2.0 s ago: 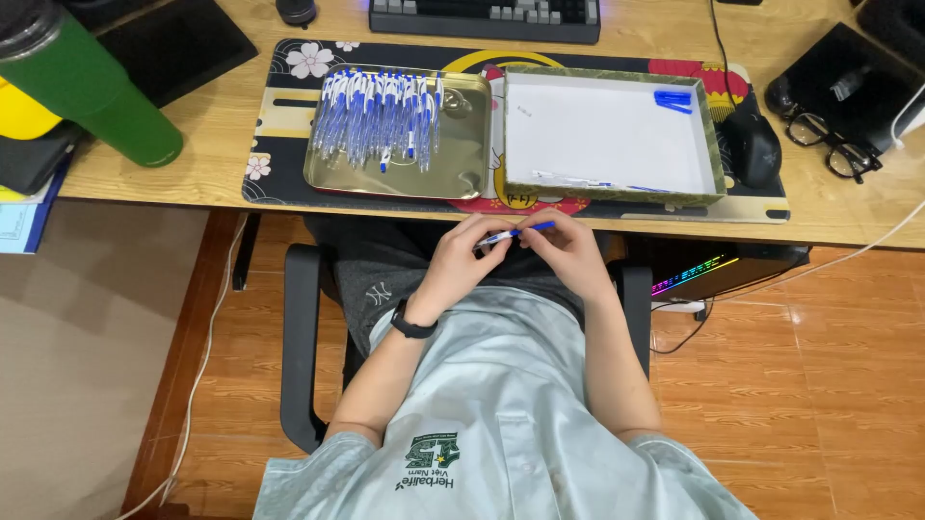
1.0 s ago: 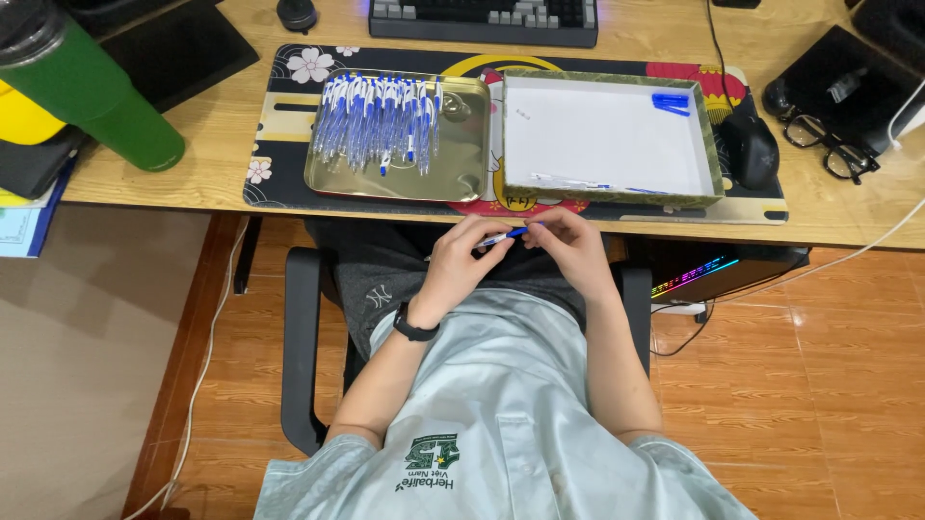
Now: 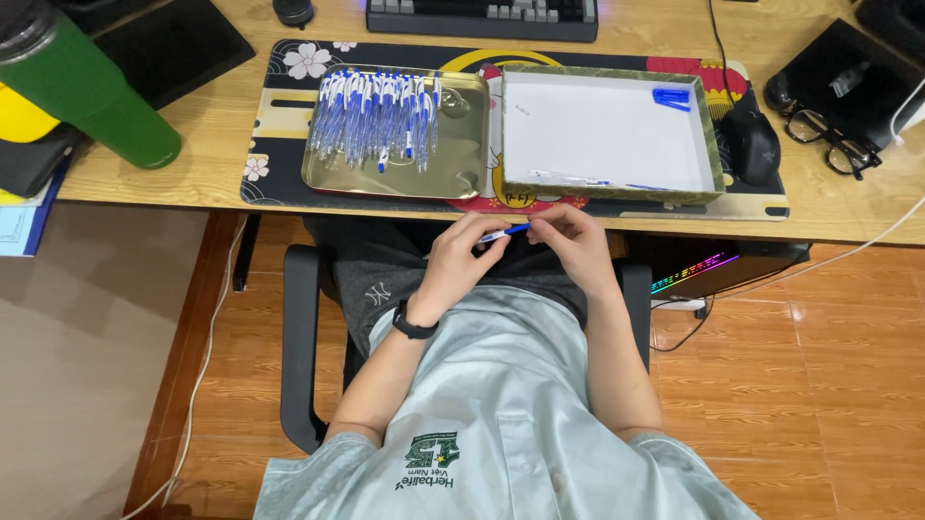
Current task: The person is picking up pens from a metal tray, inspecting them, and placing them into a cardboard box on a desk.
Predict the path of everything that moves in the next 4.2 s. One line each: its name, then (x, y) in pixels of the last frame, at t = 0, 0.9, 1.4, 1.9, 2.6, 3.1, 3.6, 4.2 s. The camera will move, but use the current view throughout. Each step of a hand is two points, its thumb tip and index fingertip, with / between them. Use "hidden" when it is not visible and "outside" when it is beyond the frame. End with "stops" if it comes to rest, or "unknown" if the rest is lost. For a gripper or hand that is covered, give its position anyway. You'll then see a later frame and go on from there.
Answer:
clear pen with white clip: (486, 238) (490, 236) (492, 235) (502, 227) (501, 232) stops
right hand: (531, 224)/(528, 219) (531, 225)/(531, 219) (522, 228)/(523, 220) (524, 226)/(523, 218) (522, 234)/(523, 220) (532, 220)/(511, 224) stops

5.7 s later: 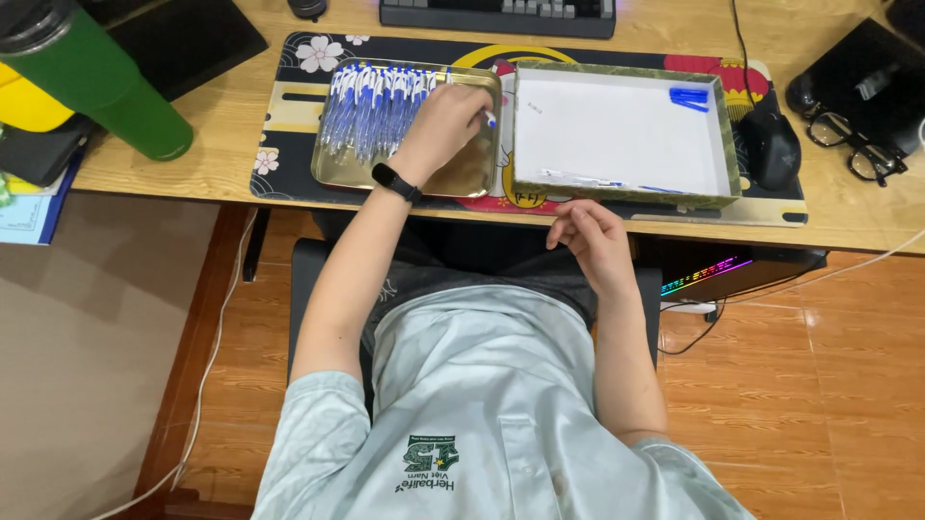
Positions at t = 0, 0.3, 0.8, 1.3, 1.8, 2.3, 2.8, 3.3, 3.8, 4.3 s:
clear pen with white clip: (487, 117) (473, 143) (461, 149) (449, 147) (450, 129) stops
left hand: (479, 110)/(490, 115) (466, 127)/(476, 127) (456, 137)/(461, 138) (450, 139)/(451, 136) (484, 210)/(491, 196) (485, 214)/(492, 200) stops
right hand: (573, 210)/(555, 215) (575, 211)/(553, 212) (573, 211)/(551, 213) (637, 175)/(615, 174) (656, 175)/(657, 162) (665, 191)/(651, 193) (653, 179)/(659, 197) (585, 155)/(583, 150) (537, 99)/(530, 97) (537, 146)/(546, 146)

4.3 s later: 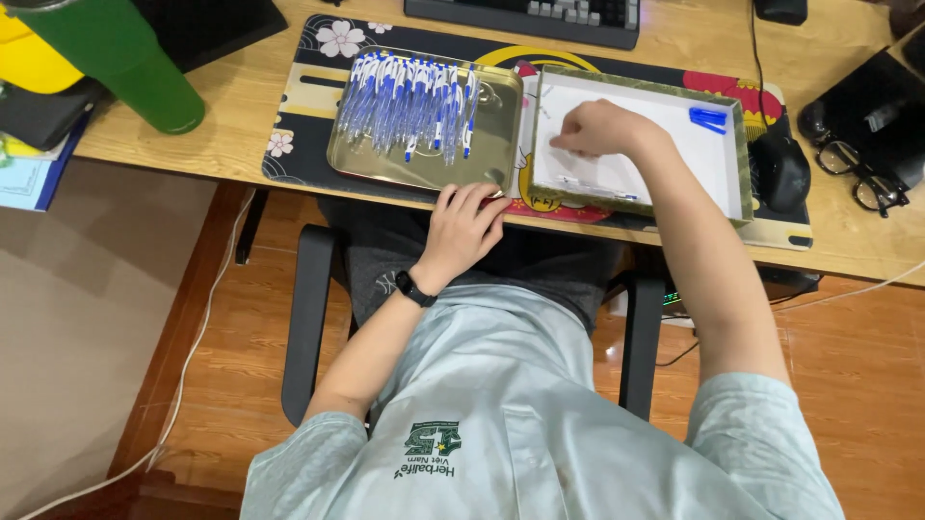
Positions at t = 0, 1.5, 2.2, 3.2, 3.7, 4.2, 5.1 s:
clear pen with white clip: hidden (494, 200) (487, 238) (515, 237) (515, 235) (515, 229) (509, 226)
left hand: (502, 215)/(507, 202) (491, 216)/(495, 187) (504, 224)/(504, 220) (522, 238)/(523, 233) (521, 236)/(522, 230) stops
right hand: (559, 149)/(567, 150) (559, 112)/(550, 90) (574, 104)/(564, 105) (553, 226)/(557, 214) (554, 229)/(558, 219) (561, 231)/(563, 203) (702, 216)/(695, 210)

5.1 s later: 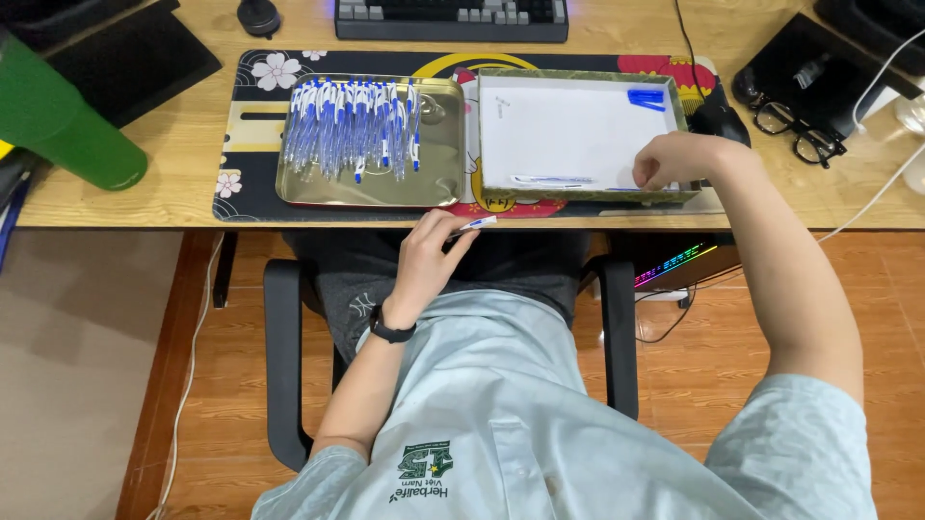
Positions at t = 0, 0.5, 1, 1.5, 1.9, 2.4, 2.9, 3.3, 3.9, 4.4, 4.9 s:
clear pen with white clip: (464, 228) (463, 228) (468, 240) (460, 237) (462, 237) (456, 232) (459, 229) (461, 230) (470, 229) (459, 234) (452, 246)
thin blue ink refill: (636, 189) (637, 182) (526, 225) (522, 200) (527, 191) (529, 191) (524, 192) (510, 201) hidden hidden hidden
blue pen plunger: hidden hidden hidden hidden hidden hidden hidden hidden (644, 104) (624, 128) (514, 213)
left hand: (475, 233)/(472, 226) (473, 232)/(471, 223) (485, 244)/(482, 233) (477, 240)/(476, 221) (475, 238)/(481, 221) (467, 234)/(473, 216) (462, 233)/(478, 211) (467, 234)/(481, 212) (475, 232)/(486, 209) (472, 234)/(480, 219) (474, 242)/(477, 228)
right hand: (651, 191)/(644, 186) (648, 182)/(648, 183) (531, 228)/(520, 222) (523, 201)/(518, 196) (535, 189)/(527, 184) (539, 185)/(530, 181) (535, 185)/(526, 181) (522, 196)/(512, 191) (660, 105)/(650, 106) (631, 137)/(626, 124) (518, 213)/(518, 200)

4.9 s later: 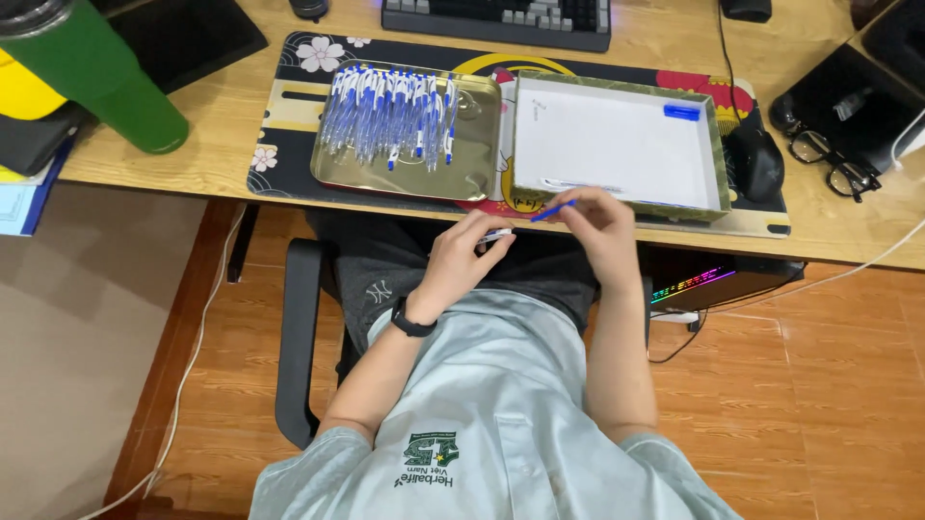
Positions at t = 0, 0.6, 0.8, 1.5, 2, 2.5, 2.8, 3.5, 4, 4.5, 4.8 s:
clear pen with white clip: (486, 238) (492, 238) (492, 236) (487, 236) (494, 237) (497, 235) (499, 231) (503, 224) (508, 224) stops
blue pen plunger: (552, 211) (536, 223) (533, 223) (521, 226) (523, 225) (525, 222) (521, 227) (531, 220) (535, 221) hidden hidden
right hand: (556, 211)/(557, 199) (542, 220)/(541, 209) (539, 223)/(537, 210) (540, 225)/(539, 207) (537, 224)/(542, 212) (541, 221)/(541, 209) (529, 229)/(530, 217) (536, 222)/(537, 212) (538, 225)/(535, 212) (544, 222)/(522, 217) (546, 220)/(523, 215)

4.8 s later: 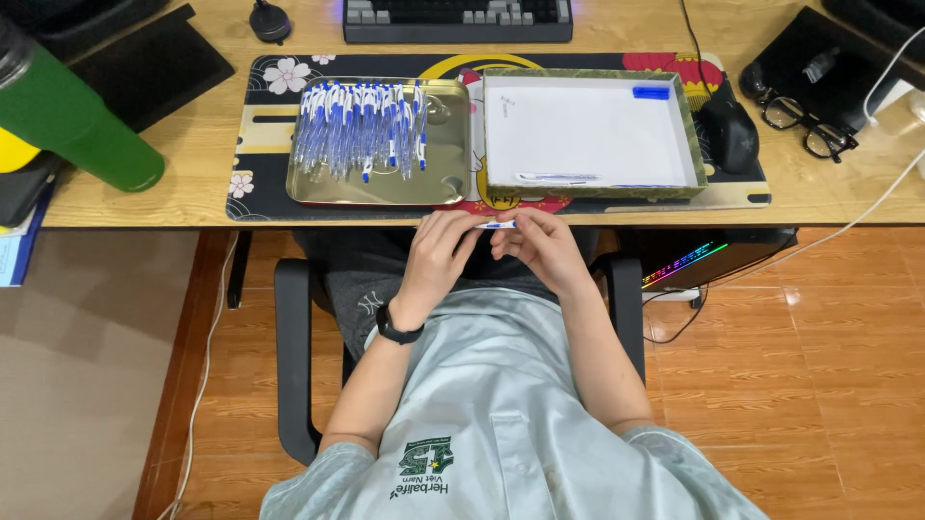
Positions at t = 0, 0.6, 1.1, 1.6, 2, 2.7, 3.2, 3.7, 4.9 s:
clear pen with white clip: (483, 227) (483, 227) (484, 224) (480, 228) (448, 190) (420, 153) (401, 128) stops
left hand: (478, 228)/(487, 214) (478, 229)/(484, 219) (481, 229)/(487, 217) (478, 229)/(483, 213) (448, 197)/(447, 184) (414, 108)/(409, 99) (496, 194)/(495, 177) (493, 198)/(501, 180) (483, 202)/(493, 185)
right hand: (520, 218)/(498, 215) (520, 218)/(490, 215) (531, 211)/(496, 207) (516, 222)/(497, 219) (555, 203)/(526, 197) (544, 205)/(528, 210) (599, 164)/(605, 166) (605, 188)/(604, 183) (538, 180)/(539, 171)

